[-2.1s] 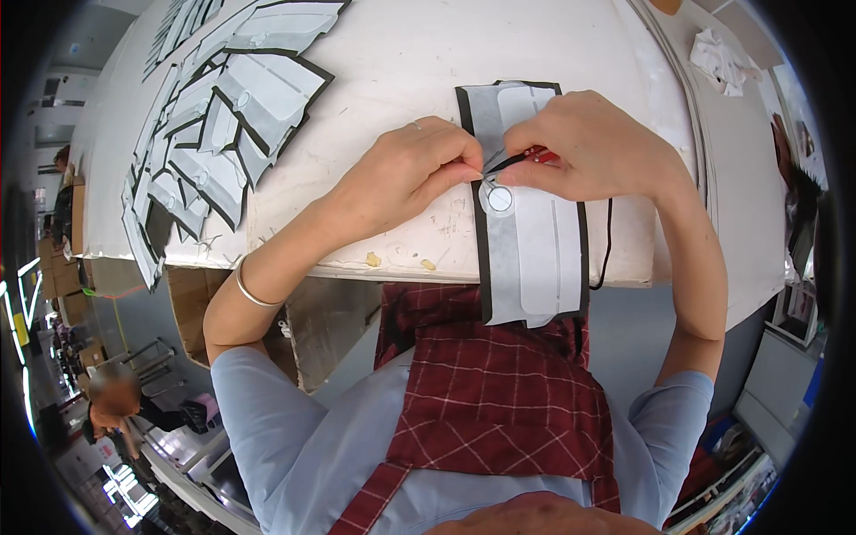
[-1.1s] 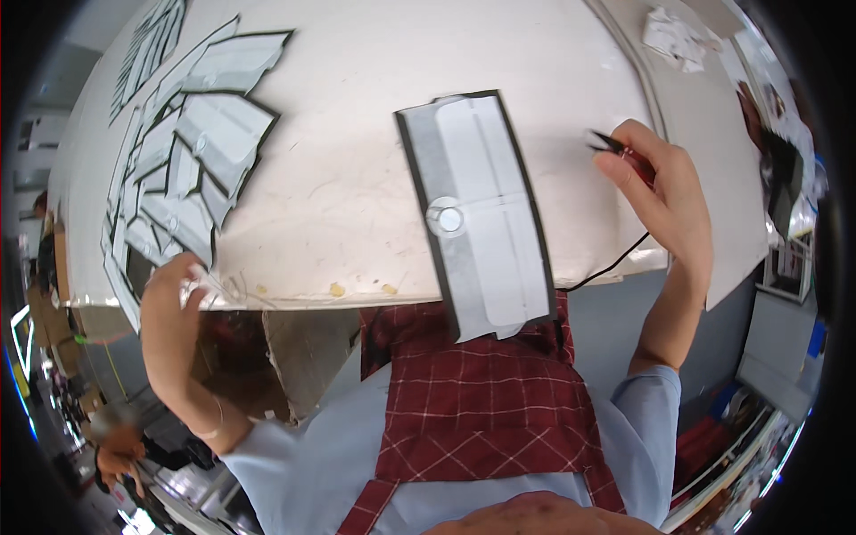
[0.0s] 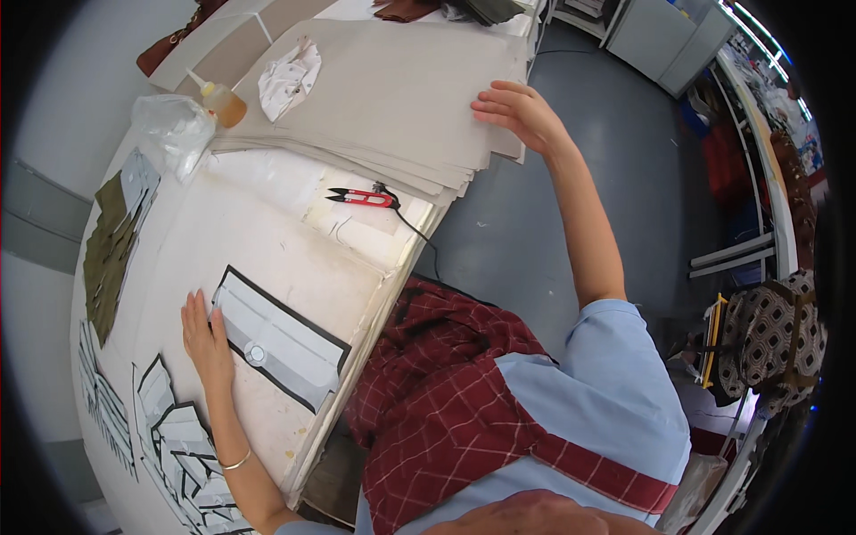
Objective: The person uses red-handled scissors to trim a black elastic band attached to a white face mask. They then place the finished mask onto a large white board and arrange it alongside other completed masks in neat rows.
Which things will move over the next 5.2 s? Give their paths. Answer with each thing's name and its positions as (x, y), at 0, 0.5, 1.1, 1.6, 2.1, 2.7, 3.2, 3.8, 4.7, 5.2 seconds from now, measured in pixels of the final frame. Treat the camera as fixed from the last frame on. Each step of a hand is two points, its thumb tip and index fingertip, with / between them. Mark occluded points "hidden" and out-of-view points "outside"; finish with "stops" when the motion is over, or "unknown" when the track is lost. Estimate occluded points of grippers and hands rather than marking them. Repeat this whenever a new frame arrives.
large grey-white board: (388, 87) (368, 69) outside outside (267, 184) (275, 322) (274, 338) (221, 379) stops
white black-edged fabric piece: (281, 338) (281, 338) (281, 338) (275, 340) (241, 418) (167, 356) (202, 347) (200, 348) (277, 290) (282, 305)
left hand: (212, 314)/(197, 295) (204, 312)/(185, 296) (160, 348)/(147, 352) (217, 323)/(189, 307) (197, 429)/(186, 433) (162, 414)/(167, 405) (232, 495)/(232, 495) outside (165, 451)/(168, 450) (202, 458)/(188, 438)
right hand: (490, 91)/(490, 86) (424, 62)/(432, 68) unknown

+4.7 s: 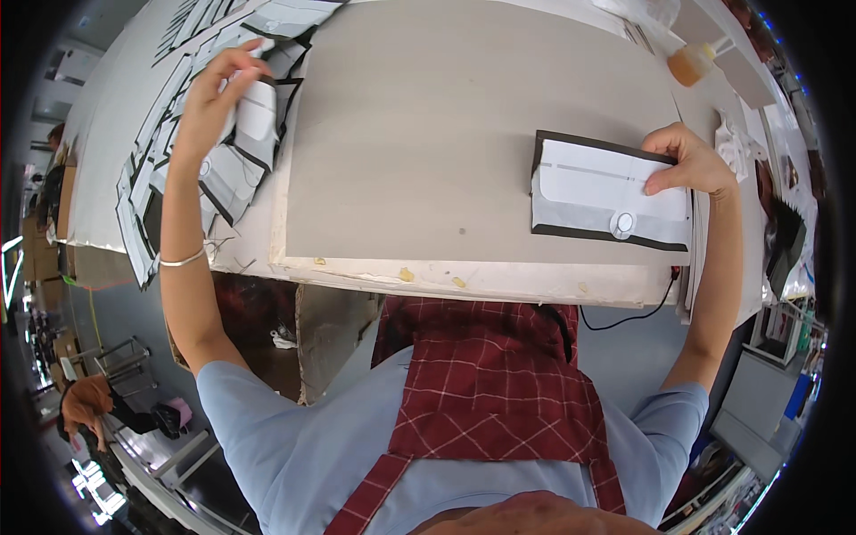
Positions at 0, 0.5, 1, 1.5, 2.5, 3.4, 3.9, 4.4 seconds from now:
white black-edged fabric piece: (610, 191) (592, 198) (592, 201) (576, 178) stops
white black-edged fabric piece: hidden hidden hidden hidden (309, 95) (61, 161) outside outside
left hand: (252, 70)/(254, 74) (274, 122)/(294, 93) (196, 68)/(201, 74) (308, 136)/(273, 139) (417, 176)/(396, 152) (292, 122)/(277, 71) (331, 11)/outside (481, 45)/(442, 15)
right hand: (648, 198)/(643, 174) (624, 199)/(608, 153) (552, 255)/(545, 195) (548, 239)/(542, 182) (352, 87)/(353, 89) unknown

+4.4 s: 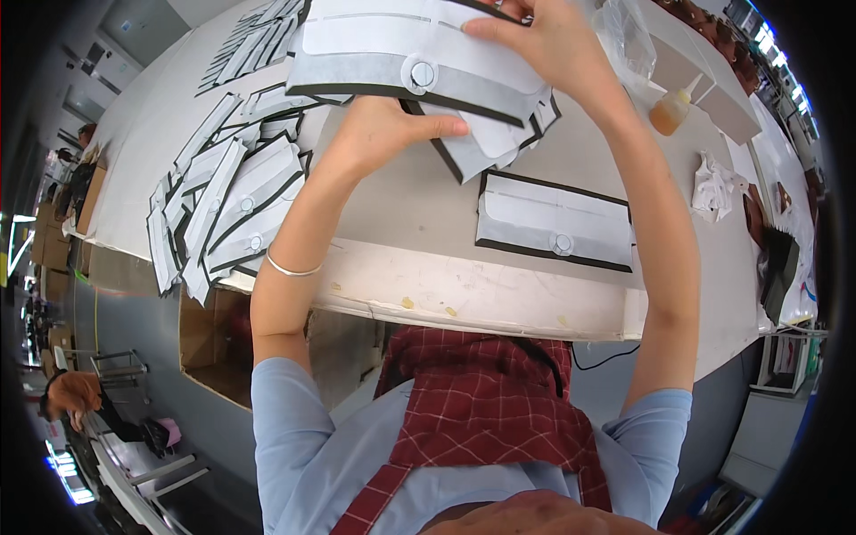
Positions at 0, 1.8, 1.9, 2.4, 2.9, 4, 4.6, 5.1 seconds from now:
white black-edged fabric piece: (415, 56) (557, 186) stops
white black-edged fabric piece: hidden (388, 199) (407, 159) (556, 109) (560, 133) (554, 138) stops
white black-edged fabric piece: hidden (315, 141) (309, 127) (357, 184) (403, 198) (413, 219) (402, 220) (408, 232)
left hand: (466, 118)/(440, 93) (284, 150)/(300, 140) (285, 138)/(287, 126) (337, 204)/(302, 179) (375, 240)/(368, 197) (433, 244)/(427, 177) (425, 231)/(410, 175) (399, 210)/(384, 159)
right hand: (475, 25)/(487, 13) (378, 179)/(385, 162) (383, 132)/(380, 121) (598, 102)/(587, 89) (591, 134)/(581, 124) (555, 223)/(548, 182) (557, 225)/(547, 186) (563, 210)/(546, 171)

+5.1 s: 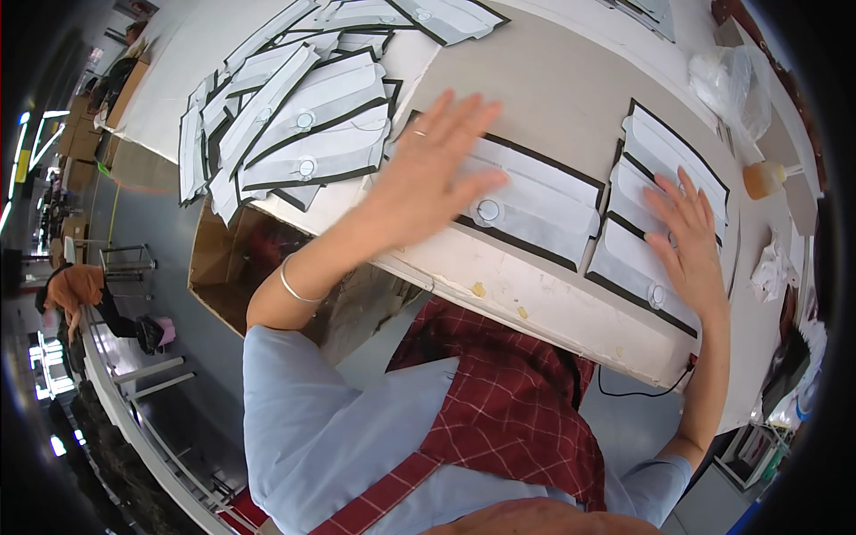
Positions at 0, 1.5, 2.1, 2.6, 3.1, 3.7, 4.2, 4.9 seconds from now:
white black-edged fabric piece: (448, 16) (524, 128) (516, 143) stops
white black-edged fabric piece: (265, 114) (256, 41) (547, 52) (538, 88) (528, 87) (524, 78) stops
white black-edged fabric piece: (314, 102) (314, 102) (314, 102) (314, 102) (296, 90) (274, 70) outside (545, 57)
white black-edged fabric piece: (318, 150) (318, 150) (318, 150) (318, 150) (318, 150) (318, 150) (302, 133) (303, 41)
left hand: (497, 177)/(492, 112) (206, 22)/(215, 32) (522, 157)/(540, 131) (349, 266)/(339, 252) (283, 90)/(269, 63) (262, 55)/(246, 44) (291, 116)/(278, 93) (217, 50)/(210, 46)
right hand: (653, 237)/(651, 191) (602, 138)/(600, 122) (571, 39)/outside (550, 74)/(525, 45) (549, 81)/(527, 54) (305, 69)/(298, 49) outside (571, 64)/(558, 45)

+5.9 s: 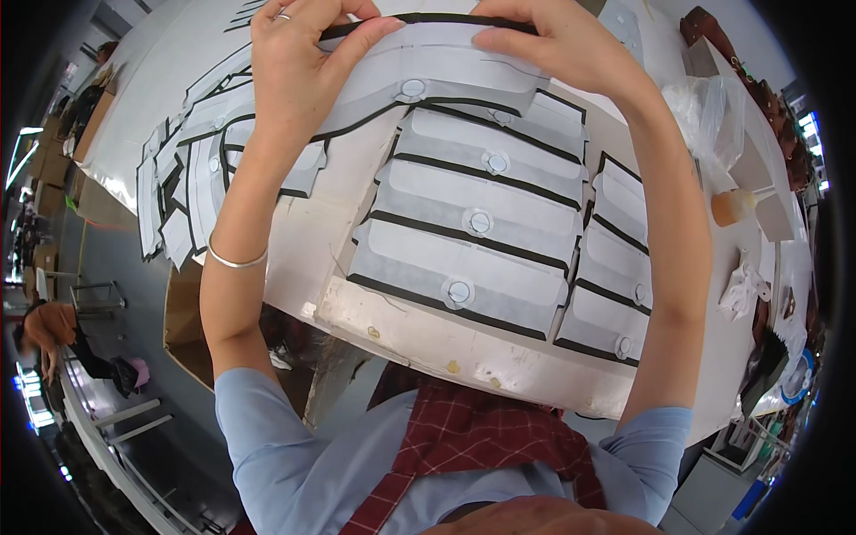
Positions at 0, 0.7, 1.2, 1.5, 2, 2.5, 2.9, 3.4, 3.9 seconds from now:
white black-edged fabric piece: (415, 67) (509, 72) stops
left hand: (382, 28)/(362, 23) (372, 162)/(368, 118) (293, 147)/(280, 117) (276, 142)/(275, 120) (277, 140)/(278, 121) (295, 146)/(278, 117) (297, 147)/(281, 118) (295, 145)/(281, 116) (251, 133)/(212, 114)
right hand: (486, 36)/(480, 28) (551, 70)/(545, 63) (547, 71)/(544, 63) (564, 65)/(566, 54) (575, 92)/(578, 97) (465, 38)/outside (533, 100)/(537, 84) (526, 98)/(532, 86) (315, 111)/(312, 79)

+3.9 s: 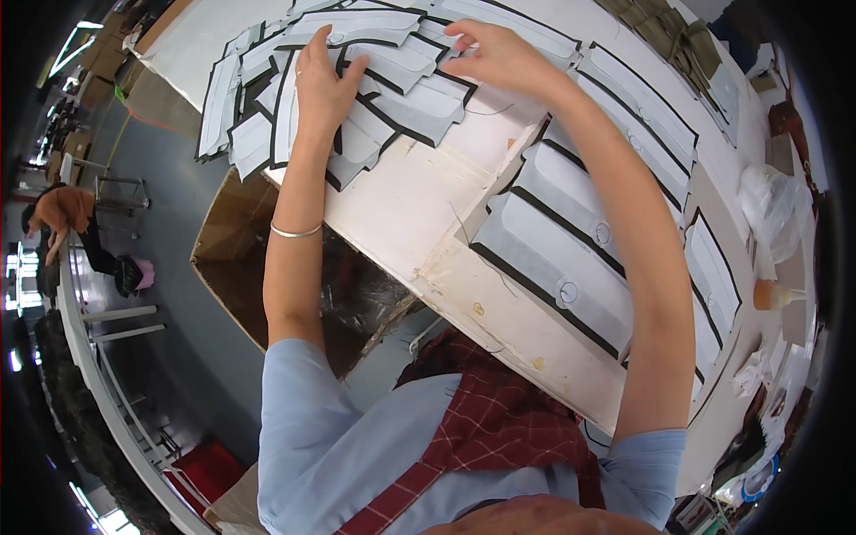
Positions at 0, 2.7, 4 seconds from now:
large grey-white board: (686, 207) (686, 207) (662, 230)
white black-edged fabric piece: hidden (801, 320) (729, 244)
white black-edged fabric piece: hidden (676, 160) (562, 215)
left hand: (368, 63)/(328, 29) (658, 155)/(651, 143) (548, 235)/(532, 233)

